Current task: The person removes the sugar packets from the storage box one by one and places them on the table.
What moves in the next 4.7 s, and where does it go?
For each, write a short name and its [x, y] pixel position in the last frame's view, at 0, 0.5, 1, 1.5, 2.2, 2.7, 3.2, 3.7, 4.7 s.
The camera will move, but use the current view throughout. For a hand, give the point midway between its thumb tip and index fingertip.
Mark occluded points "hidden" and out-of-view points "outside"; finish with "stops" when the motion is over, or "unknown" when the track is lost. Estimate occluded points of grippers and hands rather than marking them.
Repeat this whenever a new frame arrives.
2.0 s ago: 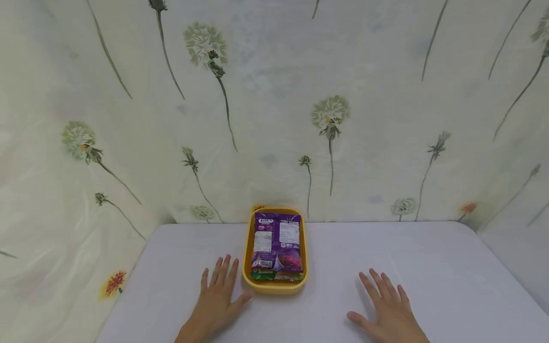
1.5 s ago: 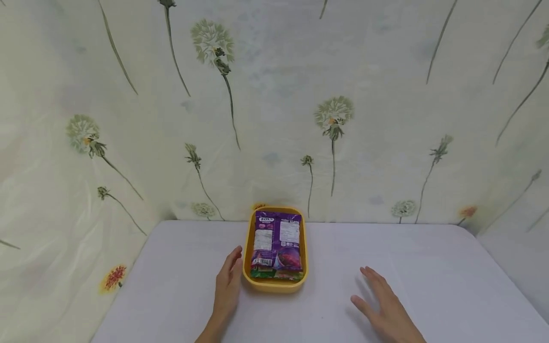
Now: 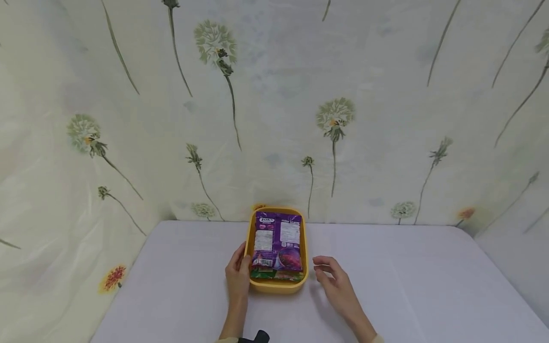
purple candy packet: [278, 242] [278, 242] [278, 242] [277, 242] [275, 244] [272, 247] [280, 249] [286, 245] [299, 245]
right hand: [323, 261] [316, 253] [308, 249] [299, 245] [298, 243] [295, 245] [306, 241] [311, 240] [325, 237]

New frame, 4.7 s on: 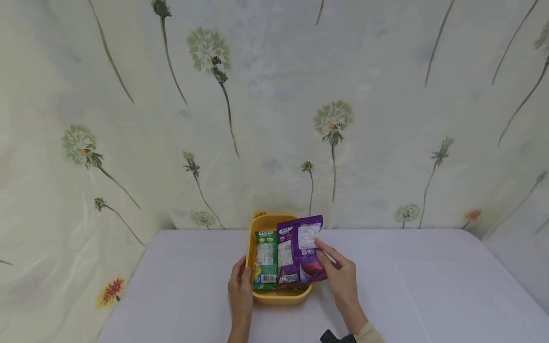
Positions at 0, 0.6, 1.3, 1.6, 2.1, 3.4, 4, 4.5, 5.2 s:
purple candy packet: [300, 252] [304, 250] [313, 249] [314, 250] [321, 248] [331, 247] [334, 247] [338, 249] [333, 256]
right hand: [327, 243] [330, 242] [340, 240] [341, 240] [347, 239] [359, 238] [362, 238] [364, 239] [357, 245]

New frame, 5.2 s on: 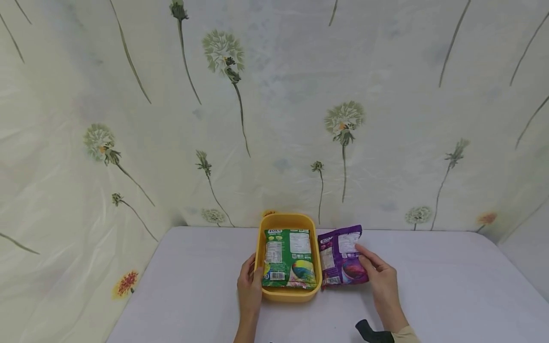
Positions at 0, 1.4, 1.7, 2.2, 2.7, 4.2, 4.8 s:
right hand: [366, 246] [373, 253] [374, 253] [374, 254] [374, 251] [352, 247] [340, 248]

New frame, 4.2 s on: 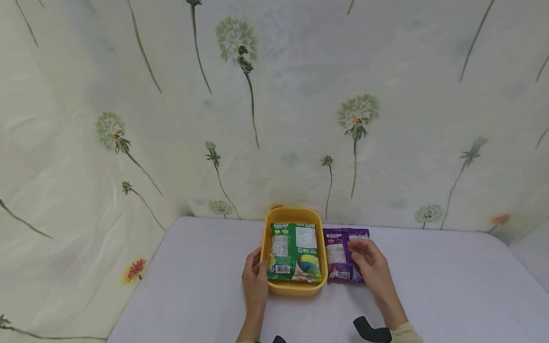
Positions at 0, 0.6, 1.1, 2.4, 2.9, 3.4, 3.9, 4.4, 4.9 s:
right hand: [359, 244] [347, 245] [334, 248] [319, 245] [311, 247] [310, 240] [309, 242] [307, 244] [306, 251]

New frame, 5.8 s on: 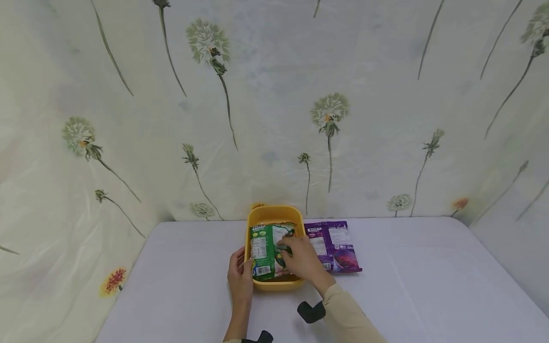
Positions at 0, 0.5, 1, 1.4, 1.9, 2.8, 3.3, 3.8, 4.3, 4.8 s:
green candy packet: [274, 252] [273, 250] [273, 249] [274, 250] [277, 251] [280, 249] [283, 249] [293, 246] [298, 246] [301, 246]
right hand: [289, 245] [291, 242] [292, 240] [295, 240] [297, 239] [301, 237] [305, 235] [313, 232] [318, 230] [323, 231]

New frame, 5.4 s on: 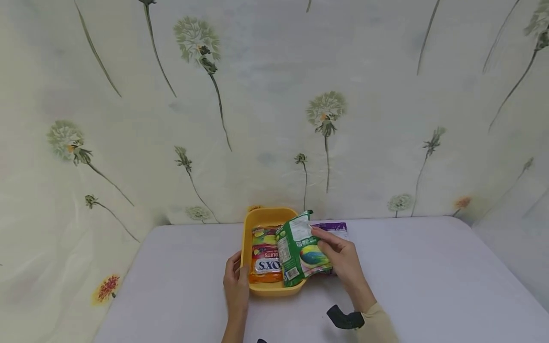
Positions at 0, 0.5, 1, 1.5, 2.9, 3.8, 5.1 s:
green candy packet: [302, 249] [302, 249] [304, 249] [307, 248] [353, 233] [367, 236] [378, 240]
right hand: [324, 234] [324, 233] [326, 233] [331, 233] [378, 223] [390, 222] [402, 224]

